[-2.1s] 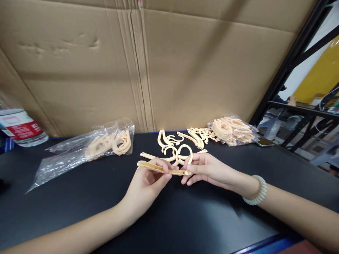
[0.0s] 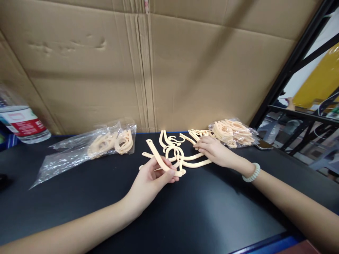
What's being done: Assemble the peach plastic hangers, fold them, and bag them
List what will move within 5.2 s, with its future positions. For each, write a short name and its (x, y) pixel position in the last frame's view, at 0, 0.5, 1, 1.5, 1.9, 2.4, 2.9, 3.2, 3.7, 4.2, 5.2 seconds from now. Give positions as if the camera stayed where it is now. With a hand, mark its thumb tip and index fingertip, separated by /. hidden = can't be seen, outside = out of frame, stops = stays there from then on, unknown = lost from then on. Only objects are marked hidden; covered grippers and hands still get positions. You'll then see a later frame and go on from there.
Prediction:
peach plastic hanger arm: (190, 140) (191, 143) (194, 145) (191, 145) (194, 143) (189, 143) (212, 128) (207, 135) (199, 140) (184, 147) (194, 148)
right hand: (199, 149)/(192, 149) (201, 150)/(190, 154) (199, 148)/(198, 148) (199, 152)/(189, 154) (198, 147)/(194, 152) (199, 147)/(193, 144) (202, 144)/(199, 136) (195, 149)/(195, 152) (193, 156)/(193, 160) (192, 157)/(188, 158) (188, 164)/(183, 161)

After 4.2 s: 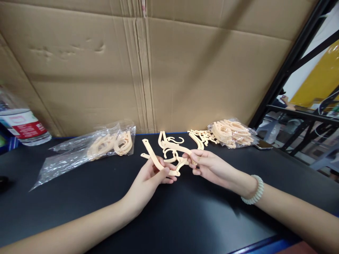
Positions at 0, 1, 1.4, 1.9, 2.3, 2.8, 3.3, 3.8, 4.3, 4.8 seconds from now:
peach plastic hanger arm: (156, 162) (155, 162) (154, 162) (156, 165) (158, 167) (156, 166) (156, 167) (156, 167) stops
peach plastic hanger hook: (179, 158) (176, 161) (174, 161) (169, 162) (171, 164) (170, 164) (169, 165) (169, 167) (168, 168) (166, 173)
peach plastic hanger arm: (181, 148) (191, 149) (189, 152) (189, 153) (190, 155) (188, 159) (187, 159) (189, 157) (192, 156) (189, 160)
left hand: (173, 167)/(166, 167) (178, 172)/(165, 169) (177, 171)/(164, 169) (179, 177)/(165, 173) (181, 180)/(168, 177) (181, 178)/(167, 177) (181, 178)/(166, 176) (180, 179)/(167, 178) (179, 179)/(170, 180) (180, 182)/(167, 178)
right hand: (189, 158)/(186, 159) (185, 165)/(181, 161) (184, 171)/(181, 165) (182, 175)/(180, 166) (180, 177)/(179, 169) (178, 180)/(178, 174) (178, 179)/(178, 173) (179, 177)/(178, 172) (179, 177)/(179, 171) (178, 181)/(177, 176)

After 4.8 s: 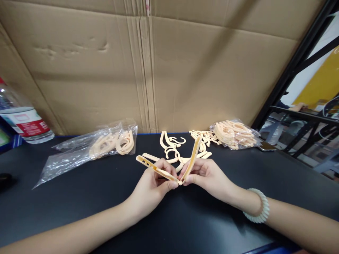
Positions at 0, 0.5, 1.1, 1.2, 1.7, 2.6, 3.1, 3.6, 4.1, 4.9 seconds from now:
peach plastic hanger arm: (156, 169) (154, 173) (160, 163) (169, 175) (171, 190) (163, 169) (162, 168) (162, 168) (164, 178) (157, 168)
peach plastic hanger hook: (168, 174) (174, 166) (175, 151) (180, 165) (181, 177) (176, 151) (177, 150) (177, 150) (177, 155) (174, 150)
peach plastic hanger arm: (192, 161) (192, 163) (204, 154) (210, 166) (206, 182) (197, 163) (196, 163) (197, 164) (200, 176) (194, 168)
assembled peach plastic hanger: (177, 158) (177, 158) (177, 158) (177, 158) (177, 158) (177, 158) (177, 158) (180, 156) (184, 165) (178, 158)
left hand: (182, 183)/(169, 179) (183, 182)/(167, 182) (153, 153)/(145, 153) (147, 149)/(138, 147) (180, 197)/(179, 196) (163, 173)/(169, 175) (160, 170)/(167, 174) (165, 171)/(172, 165) (170, 179)/(176, 176) (166, 169)/(170, 167)
right hand: (181, 182)/(180, 177) (180, 184)/(181, 178) (202, 143)/(205, 145) (205, 138)/(205, 142) (206, 193)/(201, 181) (198, 163)/(195, 164) (196, 163)/(193, 165) (194, 165)/(190, 161) (197, 180)/(195, 171) (190, 172)/(189, 161)

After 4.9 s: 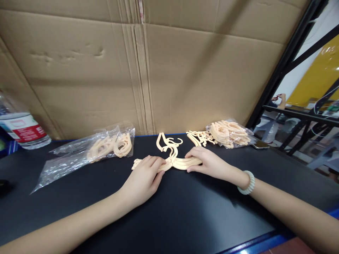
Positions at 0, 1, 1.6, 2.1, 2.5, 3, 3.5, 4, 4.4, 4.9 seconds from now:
peach plastic hanger arm: (158, 143) (157, 143) (154, 136) (162, 169) (160, 161) (157, 164) (158, 166) (161, 164) (160, 163) (153, 166)
peach plastic hanger hook: hidden hidden (191, 133) (191, 151) (192, 151) (189, 156) (191, 156) (186, 162) (184, 161) (188, 152)
left hand: (163, 170)/(167, 168) (160, 144)/(159, 139) (159, 136)/(158, 131) (167, 160)/(165, 160) (167, 160)/(161, 159) (175, 173)/(169, 165) (179, 176)/(169, 176) (180, 177)/(178, 177) (180, 175)/(176, 175) (176, 172)/(172, 171)
right hand: (186, 171)/(186, 161) (176, 142)/(177, 142) (191, 135)/(190, 134) (187, 159)/(189, 152) (185, 158)/(187, 154) (187, 154)/(187, 151) (188, 152)/(188, 154) (180, 166)/(179, 167) (175, 177)/(175, 179) (179, 167)/(178, 168)

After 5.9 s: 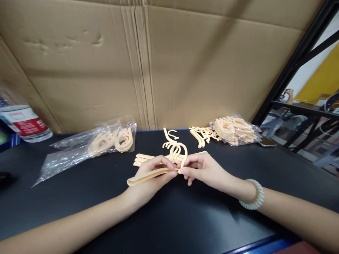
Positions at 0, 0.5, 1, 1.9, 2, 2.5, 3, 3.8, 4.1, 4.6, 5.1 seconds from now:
peach plastic hanger arm: (153, 174) (154, 167) (155, 164) (155, 163) (155, 163) (158, 165) (156, 165) (155, 171) (156, 171) (158, 162) (152, 158)
left hand: (178, 172)/(173, 173) (179, 172)/(174, 174) (180, 172)/(173, 171) (179, 169)/(172, 170) (179, 170)/(173, 170) (179, 173)/(175, 174) (177, 171)/(173, 171) (180, 175)/(176, 177) (182, 176)/(177, 179) (180, 174)/(168, 164) (179, 170)/(172, 167)
right hand: (178, 172)/(181, 175) (179, 172)/(181, 175) (179, 172)/(181, 173) (183, 166)/(185, 166) (183, 166)/(185, 166) (181, 170)/(185, 169) (183, 167)/(184, 169) (180, 168)/(187, 170) (179, 169)/(187, 172) (178, 171)/(187, 173) (196, 145)/(191, 144)

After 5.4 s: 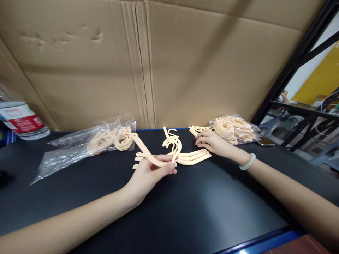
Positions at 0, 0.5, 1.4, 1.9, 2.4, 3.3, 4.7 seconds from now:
peach plastic hanger arm: (150, 157) (148, 155) (154, 159) (153, 160) (155, 162) (157, 158) (163, 158)
peach plastic hanger hook: (174, 145) (167, 147) (169, 157) (168, 160) (169, 162) (170, 155) (176, 132)
peach plastic hanger arm: (197, 136) (191, 134) (195, 147) (191, 149) (191, 150) (193, 151) (208, 140)
left hand: (177, 164)/(177, 159) (178, 165)/(173, 164) (182, 172)/(176, 170) (182, 175)/(178, 173) (183, 175)/(178, 174) (181, 172)/(176, 170) (171, 172)/(180, 168)
right hand: (199, 144)/(196, 147) (200, 134)/(195, 135) (183, 165)/(181, 154) (182, 170)/(179, 157) (182, 170)/(180, 160) (178, 171)/(180, 166) (214, 126)/(216, 134)

